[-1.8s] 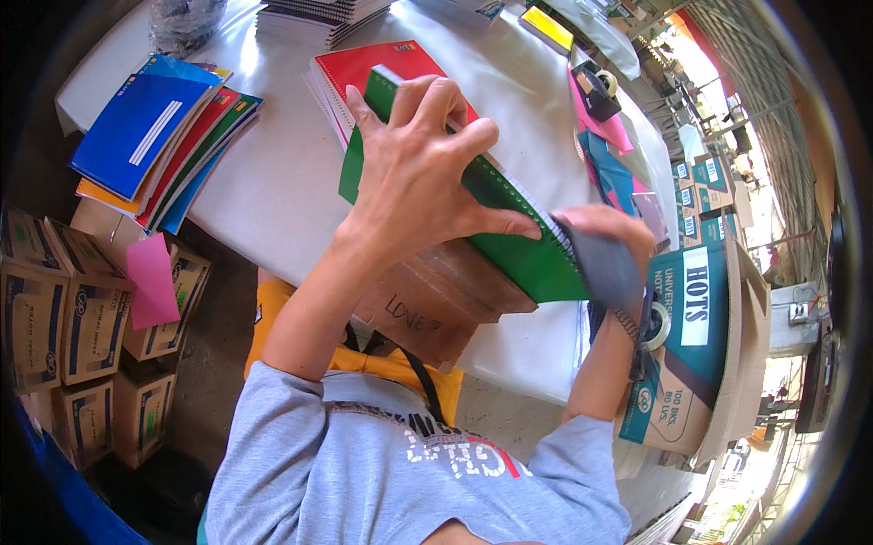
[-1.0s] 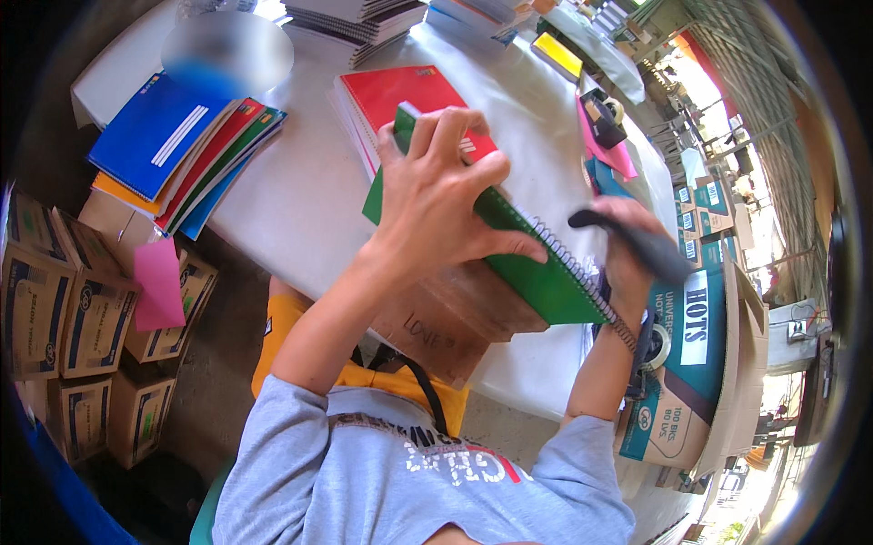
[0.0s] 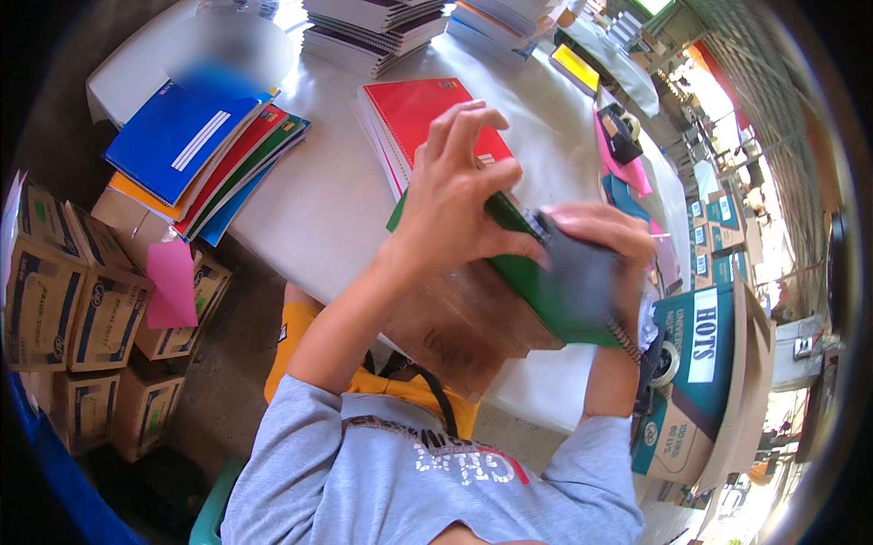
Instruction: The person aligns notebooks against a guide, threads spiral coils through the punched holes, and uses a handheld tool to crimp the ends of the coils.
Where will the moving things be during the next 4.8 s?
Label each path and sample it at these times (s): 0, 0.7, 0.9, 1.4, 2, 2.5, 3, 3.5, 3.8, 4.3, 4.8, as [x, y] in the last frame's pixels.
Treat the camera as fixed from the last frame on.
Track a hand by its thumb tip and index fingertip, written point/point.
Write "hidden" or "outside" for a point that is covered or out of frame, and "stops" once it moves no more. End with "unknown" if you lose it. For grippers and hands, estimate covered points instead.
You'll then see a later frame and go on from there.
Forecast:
green spiral notebook: [518, 266] [517, 265] [521, 266] [520, 269] [502, 262] [518, 264] [479, 36] [502, 279] [498, 272] [510, 271] [507, 272]
black rubber pad: [580, 272] [510, 174] [549, 201] [530, 184] [460, 161] [514, 159] [556, 222] stops
blue-handled pliers: hidden [616, 289] [616, 289] [616, 289] [616, 289] [616, 289] [572, 285] [579, 309] [604, 417] [547, 424] [498, 419]
black spiral coil: [600, 311] [558, 308] [567, 283] [560, 276] [531, 272] [534, 252] outside [553, 315] [544, 306] [549, 304] [551, 309]
left hand: [536, 258]/[504, 189] [486, 236]/[448, 167] [479, 229]/[442, 158] [479, 227]/[448, 149] [469, 223]/[423, 129] [460, 178]/[427, 140] [294, 41]/[232, 52] [484, 351]/[525, 345] [483, 363]/[494, 356] [479, 363]/[496, 367] [478, 373]/[483, 376]
right hand: [575, 208]/[565, 185] [555, 176]/[560, 147] [543, 202]/[541, 177] [530, 189]/[527, 162] [489, 182]/[480, 152] [537, 190]/[532, 175] [535, 280]/[555, 265] [549, 297]/[565, 280] [560, 391]/[584, 358] [495, 417]/[533, 386] [479, 447]/[457, 417]

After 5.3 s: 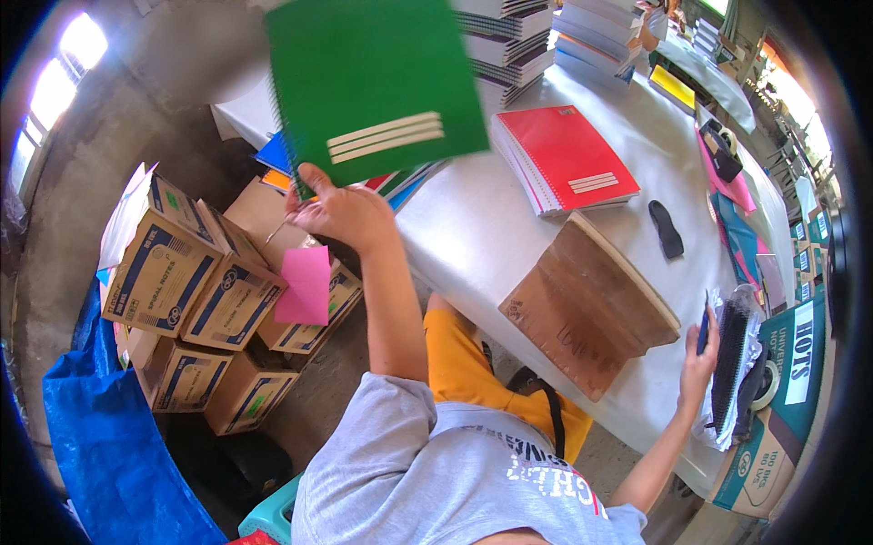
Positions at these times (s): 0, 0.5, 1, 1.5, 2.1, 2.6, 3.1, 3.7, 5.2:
green spiral notebook: [375, 82] [341, 141] stops
red notebook: [563, 159] [563, 159] [583, 153] [630, 173] [597, 151] [682, 138] [606, 303] [594, 304] [656, 228]
blue-handled pliers: [704, 324] [674, 307] stops
black spiral coil: [280, 109] [294, 175] [294, 175] [294, 175] [294, 175] hidden hidden hidden hidden
left hand: [307, 160]/[306, 170] [417, 157]/[386, 133] [556, 207]/[538, 177] [514, 148]/[500, 116] [566, 143]/[563, 131] [610, 90]/[630, 36] [556, 272]/[506, 183] [500, 280]/[507, 248] [693, 320]/[704, 255]
right hand: [694, 324]/[712, 306] [677, 258]/[684, 247] [619, 159]/[628, 158] [668, 194]/[671, 187] [625, 177]/[629, 172] [725, 194]/[730, 156] [636, 369]/[660, 346] [630, 365]/[658, 346] [754, 305]/[756, 284]

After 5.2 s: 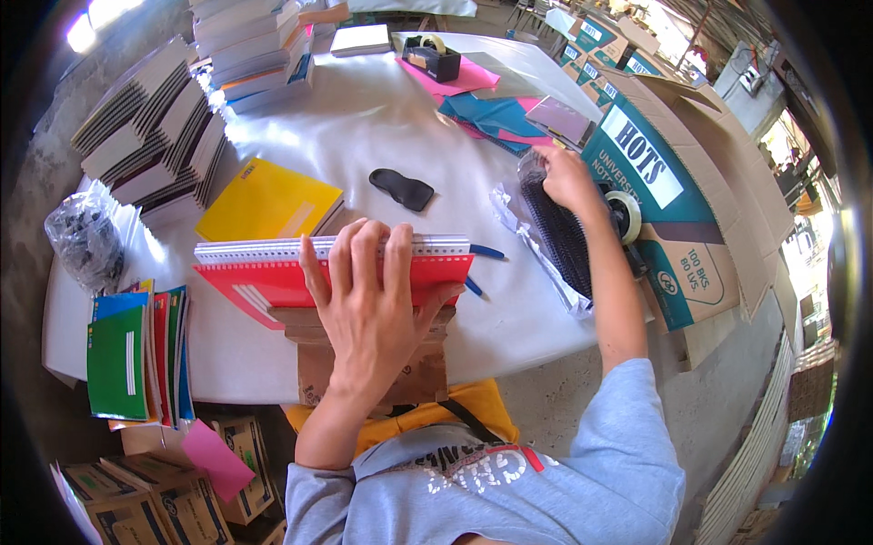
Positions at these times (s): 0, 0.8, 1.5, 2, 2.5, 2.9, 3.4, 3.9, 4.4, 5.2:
red notebook: [307, 277] [316, 288] [311, 302] [307, 302] [310, 292] [308, 292] [305, 291] [307, 287] [301, 289] [292, 292]
black rubber pad: [401, 188] [401, 188] [401, 188] [401, 188] [401, 188] [401, 188] [403, 167] [524, 309] [490, 303] [467, 250]
black spiral coil: hidden [477, 258] [480, 259] [503, 293] [511, 282] [507, 275] [520, 299] [539, 313] [556, 326] [507, 278]
left hand: [453, 284]/[403, 227] [458, 278]/[416, 257] [446, 296]/[427, 281] [439, 302]/[429, 293] [460, 297]/[424, 283] [449, 293]/[415, 285] [458, 294]/[412, 278] [458, 294]/[404, 281] [448, 300]/[391, 242] [417, 283]/[344, 256]
right hand: [547, 170]/[534, 150] [492, 252]/[467, 244] [491, 254]/[465, 252] [506, 293]/[473, 290] [501, 296]/[485, 257] [470, 252]/[442, 251] [409, 181]/[411, 174] [491, 267]/[482, 266] [472, 246]/[451, 244] [454, 263]/[440, 237]

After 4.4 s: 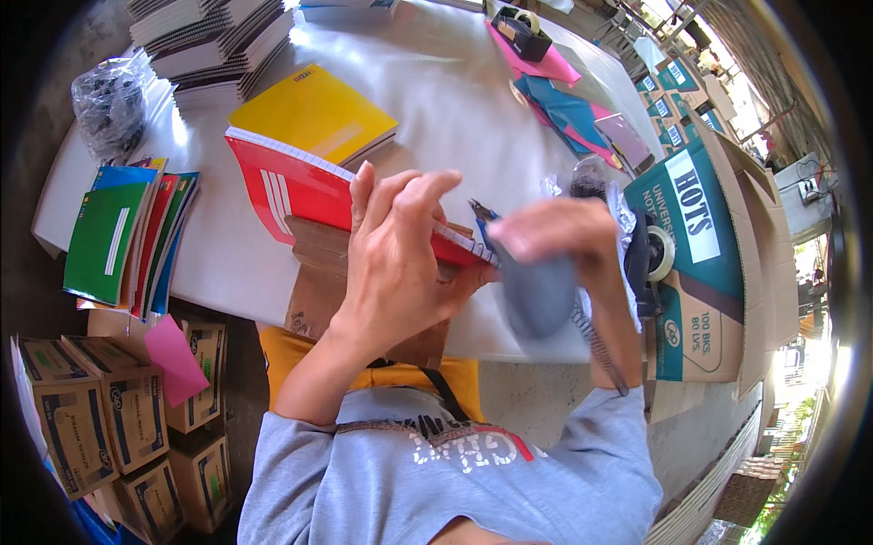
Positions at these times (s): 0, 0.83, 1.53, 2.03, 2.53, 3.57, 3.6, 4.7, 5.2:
red notebook: [338, 202] [324, 203] [337, 207] [328, 209] [388, 240] [402, 241] [392, 240] [395, 219] [366, 217]
black rubber pad: [537, 286] [545, 222] [521, 178] [496, 267] [383, 205] [346, 220] [364, 184] [357, 150] [354, 108]
black spiral coil: [589, 334] [564, 268] [542, 251] [552, 280] [533, 289] [514, 290] [506, 287] [455, 216] [417, 198]
left hand: [490, 267]/[463, 184] [469, 238]/[401, 181] [452, 241]/[400, 190] [431, 242]/[371, 191] [420, 245]/[323, 163] [356, 219]/[282, 197] [355, 224]/[283, 199] [370, 202]/[293, 157] [347, 186]/[251, 140]
right hand: [534, 222]/[517, 211] [515, 231]/[509, 199] [506, 174]/[480, 154] [451, 195]/[420, 191] [403, 225]/[378, 189] [385, 201]/[357, 194] [385, 193]/[358, 186] [377, 141]/[341, 134] [362, 113]/[322, 97]

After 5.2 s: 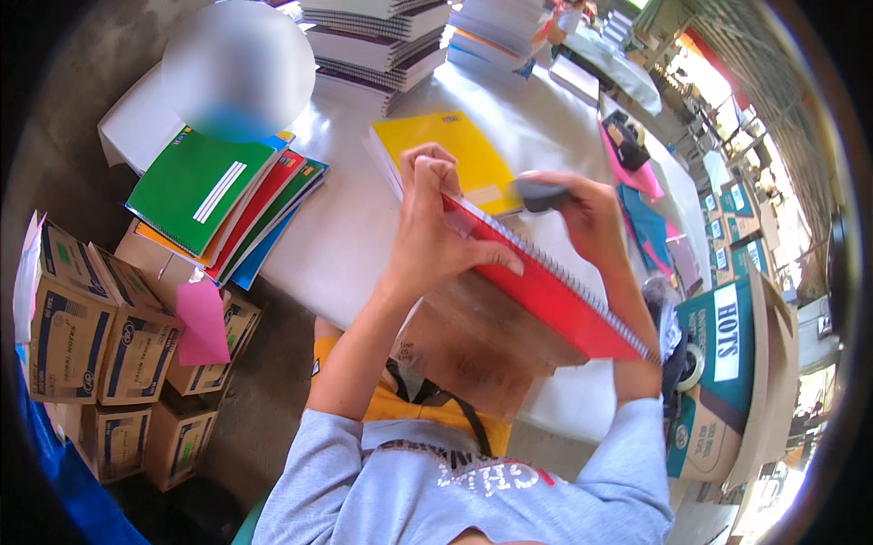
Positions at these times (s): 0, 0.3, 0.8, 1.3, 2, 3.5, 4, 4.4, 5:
red notebook: [535, 290] [533, 301] [530, 290] [539, 291] [495, 272] [506, 275] [263, 91] [185, 191] [168, 177]
yellow notebook: [450, 147] [450, 147] [450, 147] [450, 147] [450, 147] [450, 147] [450, 147] [450, 147] [446, 172]
black rubber pad: [542, 195] [519, 248] [482, 190] [563, 204] [573, 252] stops
blue-handled pliers: hidden hidden hidden hidden [573, 324] [530, 423] [609, 334] [568, 297] [574, 317]
black spiral coil: [580, 290] [573, 298] [545, 278] [559, 273] [563, 320] [565, 309] [154, 101] [145, 242] [150, 243]
left hand: [520, 258]/[452, 181] [511, 251]/[438, 170] [509, 272]/[444, 182] [482, 206]/[466, 193] [513, 360]/[536, 346] [504, 367]/[532, 362] [143, 199]/[145, 202] [184, 238]/[175, 250] [307, 168]/[255, 149]
right hand: [549, 203]/[534, 180] [528, 195]/[503, 175] [514, 185]/[491, 161] [568, 231]/[568, 212] [568, 338]/[591, 312] [537, 424]/[509, 424] [601, 331]/[609, 312] [565, 303]/[575, 290] [490, 168]/[498, 175]

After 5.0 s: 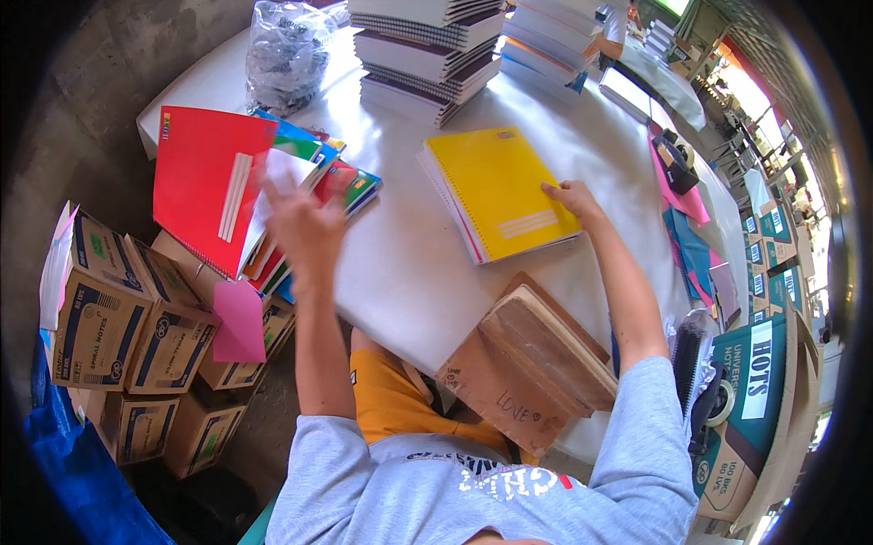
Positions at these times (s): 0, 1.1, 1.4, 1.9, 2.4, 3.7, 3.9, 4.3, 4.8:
red notebook: [211, 184] [230, 201] stops
yellow notebook: [501, 192] [529, 187] [534, 187] [519, 186] [527, 188] [594, 496] [545, 423] [536, 387] [661, 296]
left hand: [361, 184]/[306, 161] [445, 170]/[434, 137] [448, 155]/[442, 126] [451, 135]/[429, 128] [438, 148]/[427, 118] [514, 314]/[537, 195] [482, 356]/[455, 304] [457, 354]/[444, 318] [503, 262]/[501, 209]
right hand: [544, 189]/[550, 195] [568, 192]/[581, 189] [570, 192]/[583, 190] [554, 189]/[562, 187] [553, 192]/[561, 188] [659, 422]/[686, 399] [587, 430]/[610, 411] [550, 419]/[572, 402] [673, 330]/[695, 318]

